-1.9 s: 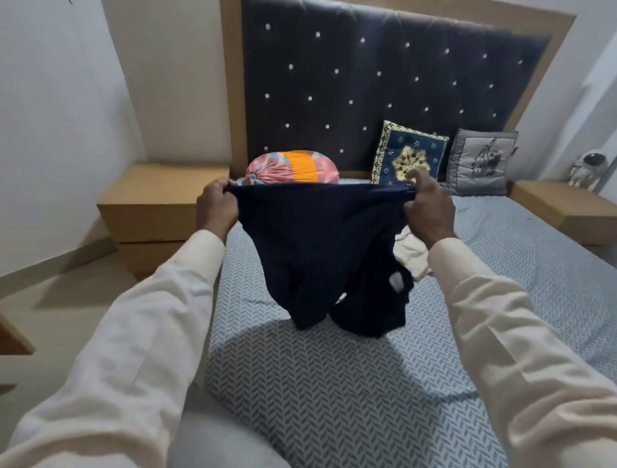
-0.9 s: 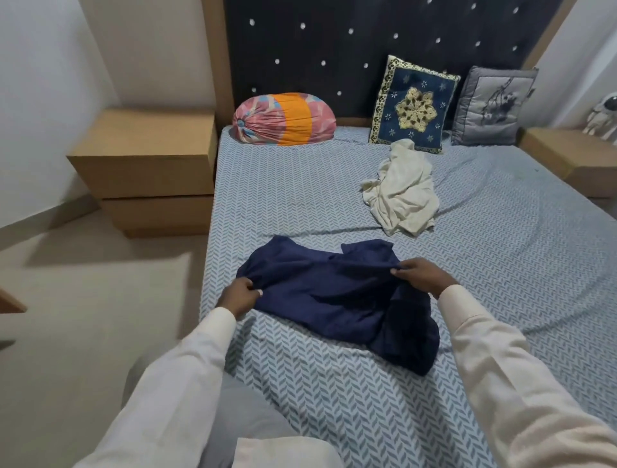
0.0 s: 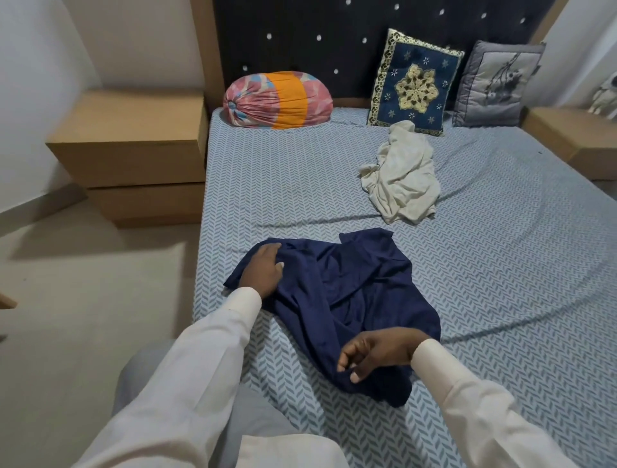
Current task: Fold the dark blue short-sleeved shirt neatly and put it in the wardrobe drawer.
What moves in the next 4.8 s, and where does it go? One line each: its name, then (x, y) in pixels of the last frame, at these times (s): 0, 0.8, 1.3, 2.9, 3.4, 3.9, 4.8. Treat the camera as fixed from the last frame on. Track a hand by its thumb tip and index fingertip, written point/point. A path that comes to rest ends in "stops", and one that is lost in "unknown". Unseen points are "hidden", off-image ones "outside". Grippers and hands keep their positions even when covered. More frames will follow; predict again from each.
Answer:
dark blue short-sleeved shirt: (339, 301) (338, 295) (341, 296) (310, 219) (322, 298) (330, 341) (337, 312)
left hand: (278, 265)/(277, 245) (298, 259)/(301, 255) (303, 259)/(302, 259) (224, 278)/(219, 291) (225, 387)/(214, 375) (232, 417)/(219, 386) (318, 348)/(307, 313)
right hand: (355, 381)/(341, 373) (373, 362)/(371, 348) (364, 378)/(360, 366) (418, 255)/(416, 254) (454, 365)/(458, 352) (468, 445)/(490, 428) (473, 350)/(476, 349)

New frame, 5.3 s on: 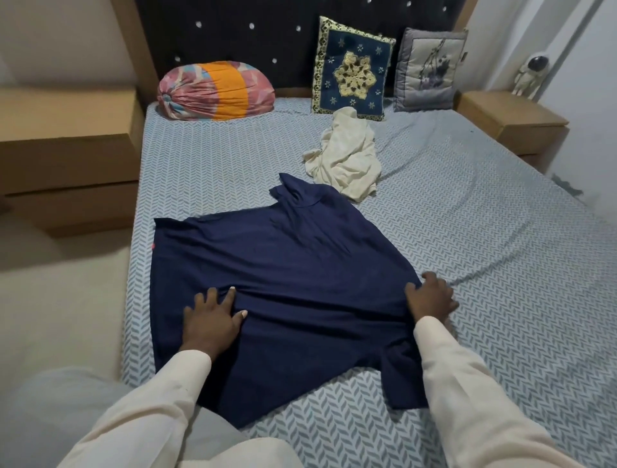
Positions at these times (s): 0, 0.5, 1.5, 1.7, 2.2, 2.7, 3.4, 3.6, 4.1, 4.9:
dark blue short-sleeved shirt: (284, 292) (281, 283) (253, 278) (261, 277) (278, 287) (280, 285) (275, 286) (275, 287) (276, 285) (283, 279)
left hand: (245, 307)/(231, 284) (211, 267)/(198, 256) (151, 215)/(146, 212) (162, 221)/(142, 204) (247, 295)/(235, 269) (248, 286)/(237, 274) (225, 222)/(207, 208) (224, 222)/(205, 206) (258, 260)/(246, 251) (276, 359)/(267, 335)
right hand: (411, 288)/(423, 282) (288, 247)/(289, 234) (287, 192)/(289, 185) (283, 196)/(287, 186) (394, 267)/(409, 267) (398, 249)/(406, 252) (348, 187)/(351, 186) (342, 189)/(346, 189) (375, 217)/(380, 220) (405, 317)/(429, 326)

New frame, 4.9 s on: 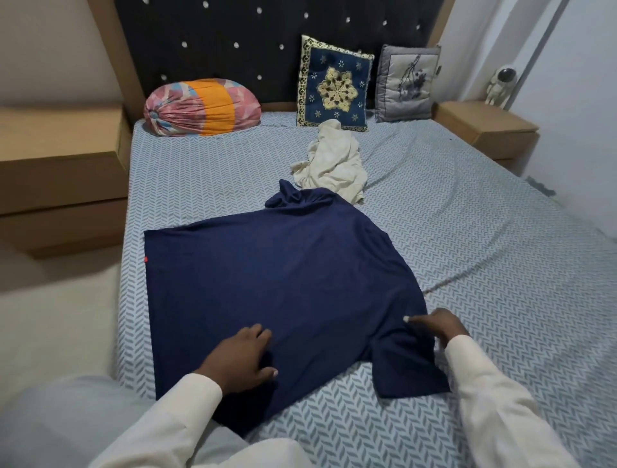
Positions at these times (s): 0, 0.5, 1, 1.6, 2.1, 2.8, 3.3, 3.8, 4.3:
dark blue short-sleeved shirt: (280, 290) (281, 304) (278, 306) (278, 305) (284, 298) (274, 285) (273, 282) (270, 285) (279, 300)
left hand: (277, 369)/(266, 345) (236, 455)/(233, 420) (212, 428)/(215, 412) (236, 367)/(233, 324) (244, 324)/(234, 294) (182, 255)/(167, 241) (183, 235)/(170, 221) (209, 353)/(196, 303) (266, 438)/(269, 399)
right hand: (402, 322)/(426, 330) (452, 358)/(452, 357) (364, 378)/(358, 361) (326, 329)/(337, 311) (305, 291)/(313, 277) (262, 247)/(253, 232) (257, 235)/(251, 212) (256, 314)/(256, 299) (358, 385)/(350, 360)

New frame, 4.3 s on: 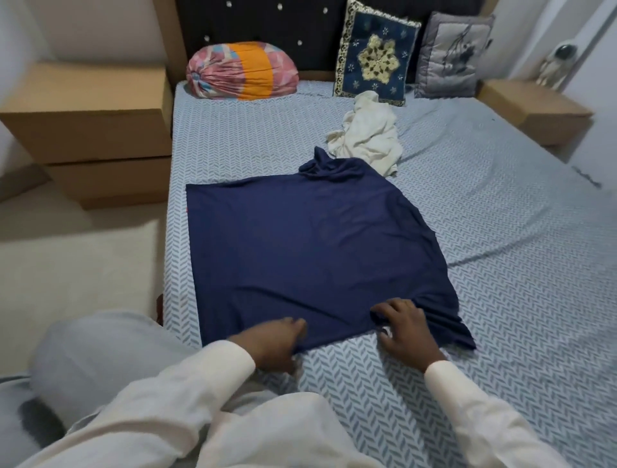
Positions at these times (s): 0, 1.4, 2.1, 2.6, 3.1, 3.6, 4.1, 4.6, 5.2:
dark blue short-sleeved shirt: (313, 253) (318, 251) (311, 238) (307, 230) (305, 232) (302, 234) (303, 231) (300, 237) (307, 232)
left hand: (297, 368)/(300, 337) (227, 358)/(223, 337) (204, 275)/(204, 278) (253, 260)/(251, 237) (298, 278)/(297, 255) (284, 265)/(271, 245) (283, 266)/(271, 245) (271, 262)/(252, 244) (281, 257)/(257, 245)
right hand: (382, 337)/(375, 315) (402, 316)/(393, 316) (370, 235)/(367, 239) (383, 272)/(391, 252) (405, 205)/(401, 205) (398, 227)/(409, 226) (373, 209)/(371, 196) (427, 245)/(431, 240) (360, 231)/(367, 228)

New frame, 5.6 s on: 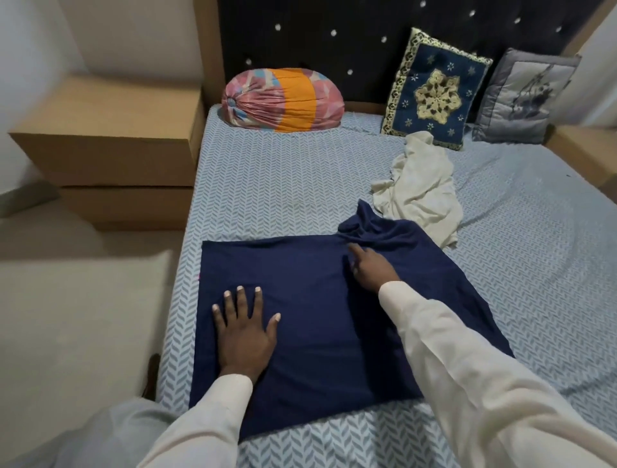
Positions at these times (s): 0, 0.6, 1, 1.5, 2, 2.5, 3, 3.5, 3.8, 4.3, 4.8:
dark blue short-sleeved shirt: (339, 317) (325, 315) (344, 337) (354, 342) (346, 338) (342, 339) (339, 338) (335, 334) (336, 333) (336, 336) (329, 336)
left hand: (277, 318)/(256, 301) (213, 248)/(219, 242) (205, 310)/(215, 305) (211, 343)/(212, 328) (311, 352)/(289, 307) stops
right hand: (355, 265)/(351, 250) (358, 240)/(355, 239) (386, 291)/(385, 288) (376, 317)/(382, 312) (405, 271)/(414, 248) (464, 292)/(466, 288) (448, 272)/(457, 272) (435, 277)/(442, 270) (435, 271)/(428, 263) (438, 260)/(445, 249) (448, 289)/(460, 286)

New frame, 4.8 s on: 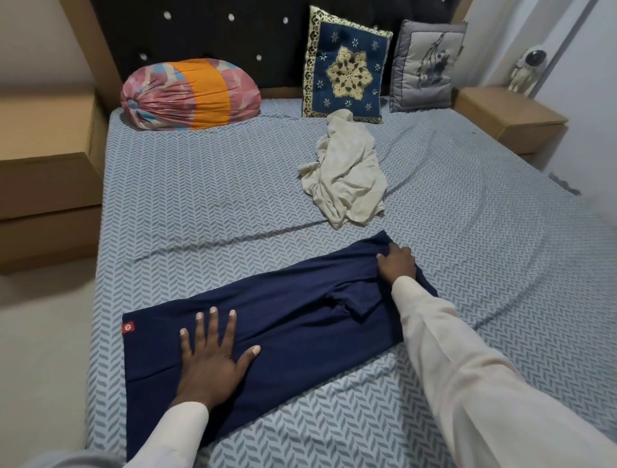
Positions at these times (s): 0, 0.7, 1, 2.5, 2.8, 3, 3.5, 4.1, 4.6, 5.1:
dark blue short-sleeved shirt: (280, 326) (281, 328) (283, 326) (289, 332) (289, 332) (289, 332) (290, 337) (283, 339) (293, 330) (292, 334)
left hand: (255, 345)/(227, 308) (239, 351)/(218, 321) (235, 350)/(216, 316) (205, 337)/(176, 318) (161, 399)/(125, 391) (139, 429)/(103, 424) (138, 403)/(121, 403) (120, 389)/(117, 389) (99, 410)/(87, 404) (79, 409)/(113, 388)
right hand: (382, 255)/(393, 250) (404, 281)/(401, 280) (402, 273)/(398, 268) (307, 300)/(315, 275) (277, 310)/(273, 284) (197, 348)/(195, 337) (163, 378)/(165, 361) (157, 353)/(156, 352) (156, 358)/(168, 360) (112, 373)/(122, 335)

